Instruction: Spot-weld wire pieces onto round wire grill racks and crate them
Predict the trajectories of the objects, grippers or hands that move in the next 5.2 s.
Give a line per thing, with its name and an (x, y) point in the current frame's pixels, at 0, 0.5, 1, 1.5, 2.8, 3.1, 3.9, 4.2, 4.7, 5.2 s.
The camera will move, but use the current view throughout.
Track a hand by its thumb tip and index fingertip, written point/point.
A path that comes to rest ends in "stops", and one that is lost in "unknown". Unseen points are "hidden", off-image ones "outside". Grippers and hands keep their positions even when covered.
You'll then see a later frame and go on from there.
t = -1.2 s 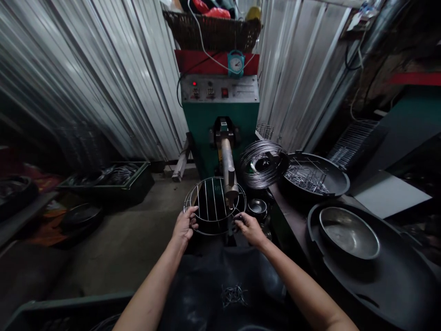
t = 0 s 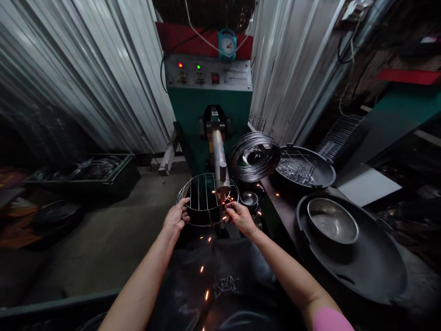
left hand: (190, 198)/(182, 205) (191, 199)/(183, 208) (188, 204)/(186, 212) (190, 207)/(183, 214) (197, 200)/(188, 206) (196, 199)/(189, 205) (182, 200)/(183, 206) (191, 200)/(183, 205) (193, 206)/(185, 212) (199, 205)/(189, 209)
right hand: (225, 209)/(225, 209) (255, 235)/(251, 231) (263, 249)/(261, 243) (261, 253)/(260, 251) (227, 211)/(225, 210) (226, 209)/(224, 210) (255, 232)/(251, 228) (261, 240)/(260, 238) (238, 215)/(235, 215) (226, 214)/(224, 215)

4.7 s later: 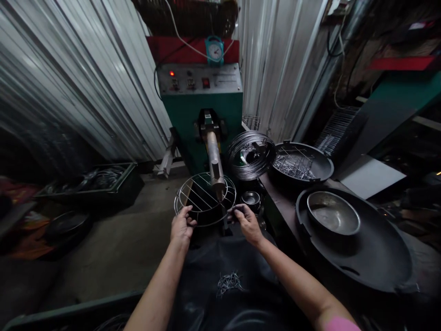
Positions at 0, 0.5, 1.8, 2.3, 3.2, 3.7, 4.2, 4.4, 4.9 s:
right hand: (236, 212)/(233, 212) (225, 212)/(222, 213) (245, 210)/(241, 208) (263, 246)/(257, 239) (221, 216)/(218, 217) (223, 213)/(222, 215) (224, 210)/(223, 210) (224, 207)/(223, 208) (247, 214)/(244, 212)

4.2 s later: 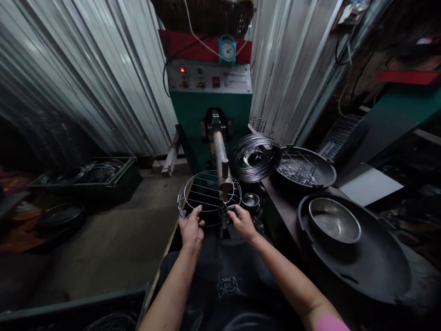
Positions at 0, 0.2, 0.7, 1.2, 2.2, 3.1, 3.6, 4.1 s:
left hand: (203, 206)/(189, 211) (203, 204)/(190, 209) (202, 204)/(189, 211) (181, 204)/(183, 210) unknown
right hand: (228, 212)/(226, 212) (229, 209)/(227, 209) (251, 217)/(247, 214) (268, 249)/(263, 247) (226, 218)/(224, 219) (227, 207)/(225, 208) (232, 213)/(229, 209) (232, 286)/(230, 284)

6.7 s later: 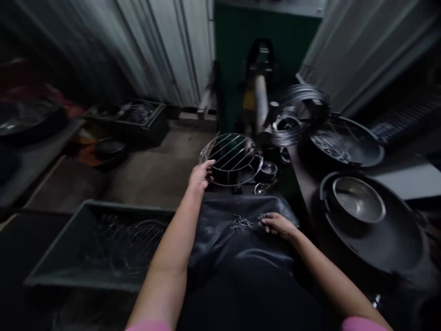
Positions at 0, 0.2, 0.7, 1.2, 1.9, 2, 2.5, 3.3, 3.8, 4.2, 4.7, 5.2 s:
round wire grill rack: (232, 160) (232, 160) (232, 161) (232, 161) (232, 160) (231, 159) (232, 158) (235, 159) (240, 154) (239, 152) (241, 152) (238, 154)
handful of short bent wire pieces: (263, 219) (271, 213) (271, 214) (271, 216) (273, 204) (273, 206) (260, 221) (276, 216) hidden hidden hidden hidden
left hand: (216, 160)/(210, 164) (216, 162)/(210, 165) (217, 164)/(211, 166) (217, 163)/(211, 166) (218, 161)/(208, 164) (218, 161)/(208, 162) (218, 161)/(208, 163) (221, 161)/(210, 163) (227, 156)/(218, 159) (226, 153)/(216, 155) (226, 153)/(216, 155) (222, 156)/(211, 158)
right hand: (262, 220)/(261, 220) (270, 216)/(267, 215) (269, 216)/(268, 217) (272, 219)/(268, 219) (273, 207)/(271, 207) (271, 209)/(269, 209) (259, 222)/(258, 221) (272, 216)/(276, 218) (274, 172)/(270, 172) (254, 169)/(251, 169) (256, 168)/(255, 170) (264, 164)/(262, 165)

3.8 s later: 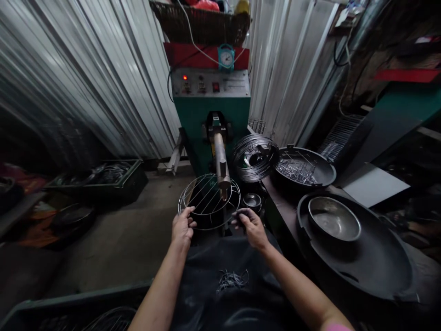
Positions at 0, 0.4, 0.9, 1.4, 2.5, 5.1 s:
round wire grill rack: (209, 201) (208, 199) (209, 199) (206, 202) (205, 202) (206, 212)
left hand: (195, 207)/(187, 212) (194, 204)/(185, 207) (194, 204)/(186, 207) (191, 207)/(180, 212) (189, 207)/(179, 208) (189, 218)/(182, 222)
right hand: (241, 214)/(238, 214) (224, 214)/(223, 213) (225, 213)/(225, 214) (232, 207)/(231, 207) (229, 209)/(226, 209) (262, 250)/(263, 248)

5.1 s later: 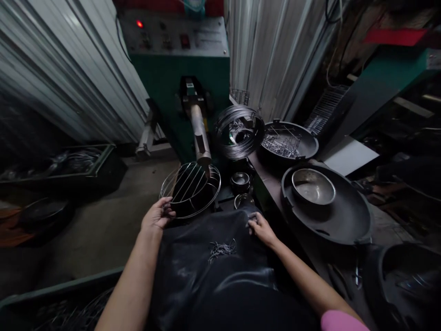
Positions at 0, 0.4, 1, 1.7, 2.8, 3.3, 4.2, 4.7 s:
round wire grill rack: (190, 190) (190, 187) (192, 180) (191, 176) (193, 181) (194, 180) (192, 176) (192, 175)
left hand: (172, 198)/(165, 202) (175, 195)/(166, 199) (176, 187)/(168, 190) (177, 182)/(169, 186) (177, 183)/(172, 187) (179, 186)/(171, 191) (180, 183)/(172, 186) (181, 181)/(174, 185)
right hand: (249, 219)/(250, 218) (213, 195)/(213, 194) (213, 190)/(212, 190) (213, 183)/(212, 183) (250, 228)/(247, 229) (213, 188)/(211, 188) (212, 184)/(212, 185) (212, 182)/(211, 183)

